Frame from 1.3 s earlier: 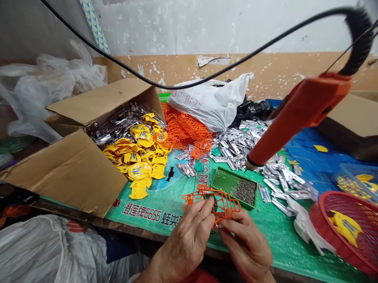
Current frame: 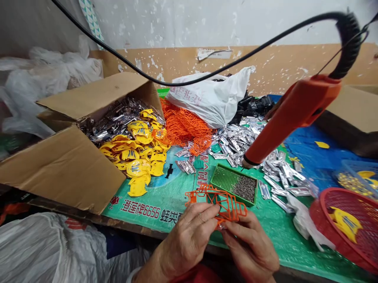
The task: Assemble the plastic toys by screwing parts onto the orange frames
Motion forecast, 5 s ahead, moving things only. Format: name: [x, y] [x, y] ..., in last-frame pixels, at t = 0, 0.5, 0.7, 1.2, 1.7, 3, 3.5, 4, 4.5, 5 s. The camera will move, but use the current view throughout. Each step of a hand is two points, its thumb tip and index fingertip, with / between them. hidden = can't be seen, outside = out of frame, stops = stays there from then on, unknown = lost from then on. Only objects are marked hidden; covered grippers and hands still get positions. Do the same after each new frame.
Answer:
orange plastic toy frame: [219, 205] [218, 204] [218, 204] [217, 205] [218, 206] [215, 211] [207, 213] [205, 201] [197, 198] [197, 195]
chrome toy side piece: hidden hidden hidden hidden [212, 217] [212, 227] [209, 225] [206, 203] [196, 196] [196, 189]
left hand: [209, 231]/[221, 225] [212, 230]/[224, 224] [213, 230]/[223, 224] [201, 218]/[208, 219] [198, 216]/[208, 222] [205, 223]/[210, 229] [207, 226]/[206, 239] [209, 204]/[207, 214] [199, 196]/[198, 205] [199, 190]/[200, 197]
right hand: [225, 230]/[224, 226] [226, 225]/[219, 216] [225, 224]/[218, 217] [230, 225]/[224, 219] [228, 226]/[221, 217] [223, 228]/[218, 227] [212, 221]/[217, 230] [215, 195]/[209, 195] [234, 185]/[225, 186] unknown

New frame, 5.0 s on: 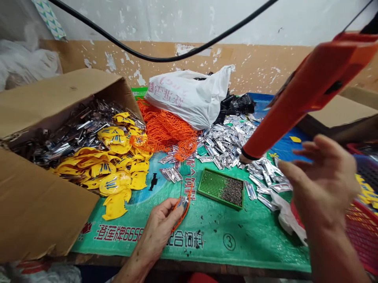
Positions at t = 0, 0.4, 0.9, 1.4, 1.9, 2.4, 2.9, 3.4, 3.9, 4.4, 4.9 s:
orange plastic toy frame: [184, 210] [187, 212] [188, 212] [187, 218] [188, 219] [188, 221] [189, 225] [188, 225] [189, 226] [189, 227] [190, 223]
orange electric screwdriver: [307, 94] [261, 111] [240, 140] [239, 141] [237, 142] [272, 154] [260, 155] [259, 156] [258, 161] [265, 166] [276, 163]
chrome toy side piece: [183, 204] [186, 205] [187, 207] [188, 205] [189, 205] [191, 207] [193, 206] stops
left hand: [186, 205]/[188, 211] [191, 207]/[190, 214] [193, 207]/[189, 215] [193, 208]/[191, 214] [195, 209]/[195, 211] [195, 211]/[194, 211] [199, 210]/[196, 212] [199, 209]/[197, 212] [199, 212]/[196, 212] [200, 212]/[196, 213] [197, 210]/[197, 209]

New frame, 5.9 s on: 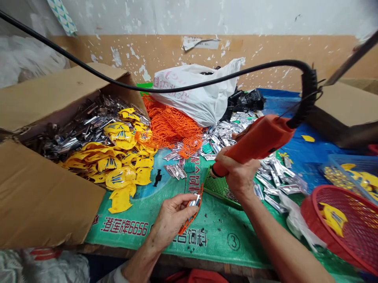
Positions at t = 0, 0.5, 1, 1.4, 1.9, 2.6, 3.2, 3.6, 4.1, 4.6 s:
orange plastic toy frame: [193, 211] [196, 202] [196, 203] [195, 204] [187, 198] [194, 201] [193, 198] stops
orange electric screwdriver: [254, 145] [252, 146] [252, 146] [253, 145] [251, 144] [285, 184] [271, 186] [267, 187] [263, 185] [262, 196]
left hand: [199, 208]/[199, 200] [198, 208]/[201, 200] [199, 217]/[201, 199] [197, 217]/[198, 198] [189, 207]/[187, 214] [196, 212]/[195, 218] [196, 210]/[195, 221] [196, 211]/[196, 219] [196, 212]/[195, 220] [195, 212]/[194, 222]
right hand: [218, 154]/[224, 155] [216, 155]/[222, 156] [215, 155]/[222, 156] [216, 155]/[222, 155] [216, 154]/[223, 154] [248, 196]/[264, 152] [239, 200]/[255, 153] [239, 200]/[249, 154] [237, 197]/[246, 152] [218, 209]/[230, 173]

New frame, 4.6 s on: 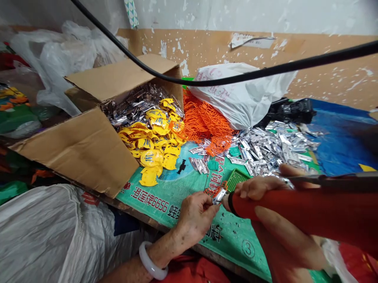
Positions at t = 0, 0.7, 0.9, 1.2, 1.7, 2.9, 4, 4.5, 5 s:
orange plastic toy frame: [215, 191] [214, 192] [215, 192] [218, 191] [214, 189] [197, 203] [169, 196] [169, 195] [198, 203]
orange electric screwdriver: [313, 208] [318, 209] [326, 213] [345, 204] [361, 156] [302, 165] stops
chrome toy side piece: [219, 196] [219, 197] [220, 198] [220, 197] [217, 192] [186, 199] hidden hidden hidden
chrome toy side piece: hidden hidden hidden hidden hidden hidden [151, 120] [189, 157] [221, 193]
left hand: [215, 206]/[213, 214] [213, 207]/[213, 215] [216, 207]/[213, 217] [217, 207]/[215, 214] [216, 203]/[213, 209] [189, 193]/[192, 191] [161, 177]/[175, 184] [163, 173]/[183, 175] [194, 187]/[194, 184]
right hand: [261, 205]/[283, 174] [252, 204]/[276, 178] [255, 206]/[280, 176] [286, 202]/[324, 162] [284, 162]/[289, 168] [239, 183]/[247, 170] [148, 122]/[152, 121] [192, 162]/[196, 166] [227, 197]/[229, 205]

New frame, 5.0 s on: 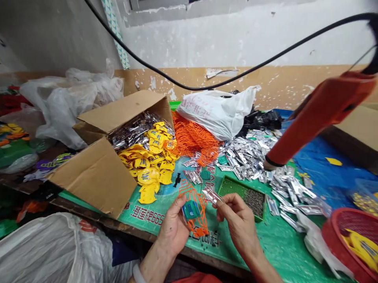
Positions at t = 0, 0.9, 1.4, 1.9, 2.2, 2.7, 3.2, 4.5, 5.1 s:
orange plastic toy frame: [194, 209] [201, 211] [198, 209] [197, 204] [194, 205] [198, 207] [208, 208] [214, 215] [217, 215]
chrome toy side piece: [212, 197] [209, 197] [211, 197] [209, 205] [212, 210] [216, 213] [213, 218] [216, 236] [218, 234]
left hand: [188, 195]/[189, 193] [195, 198]/[195, 197] [193, 197]/[193, 189] [200, 208]/[198, 198] [196, 210]/[193, 203] [192, 213]/[192, 196] [207, 216]/[211, 223] [201, 234]/[212, 226] [206, 234]/[216, 226]
right hand: [216, 199]/[220, 206] [213, 202]/[216, 209] [215, 204]/[216, 194] [208, 213]/[210, 209] [206, 216]/[207, 209] [210, 217]/[217, 218] [210, 219]/[217, 221] [227, 235]/[226, 234] [231, 232]/[225, 228]

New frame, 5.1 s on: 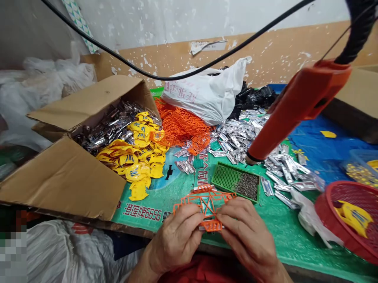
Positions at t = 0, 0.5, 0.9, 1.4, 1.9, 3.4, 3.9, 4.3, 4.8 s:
orange plastic toy frame: [207, 208] [211, 206] [209, 208] [210, 208] [212, 207] [205, 211] [198, 204] [199, 202] [201, 203]
orange electric screwdriver: [297, 108] [297, 108] [297, 108] [297, 108] [297, 108] [297, 108] [271, 98] [244, 130] [242, 134]
chrome toy side piece: [203, 189] [213, 190] [212, 192] [211, 190] [212, 192] hidden hidden hidden hidden
chrome toy side piece: [208, 228] [207, 225] [208, 227] [209, 226] hidden [201, 207] [196, 200] [196, 198] [199, 199]
left hand: [197, 228]/[207, 219] [196, 231]/[207, 231] [198, 230]/[207, 230] [199, 228]/[206, 230] [201, 221]/[212, 220] [203, 213]/[205, 221] [198, 205]/[202, 207] stops

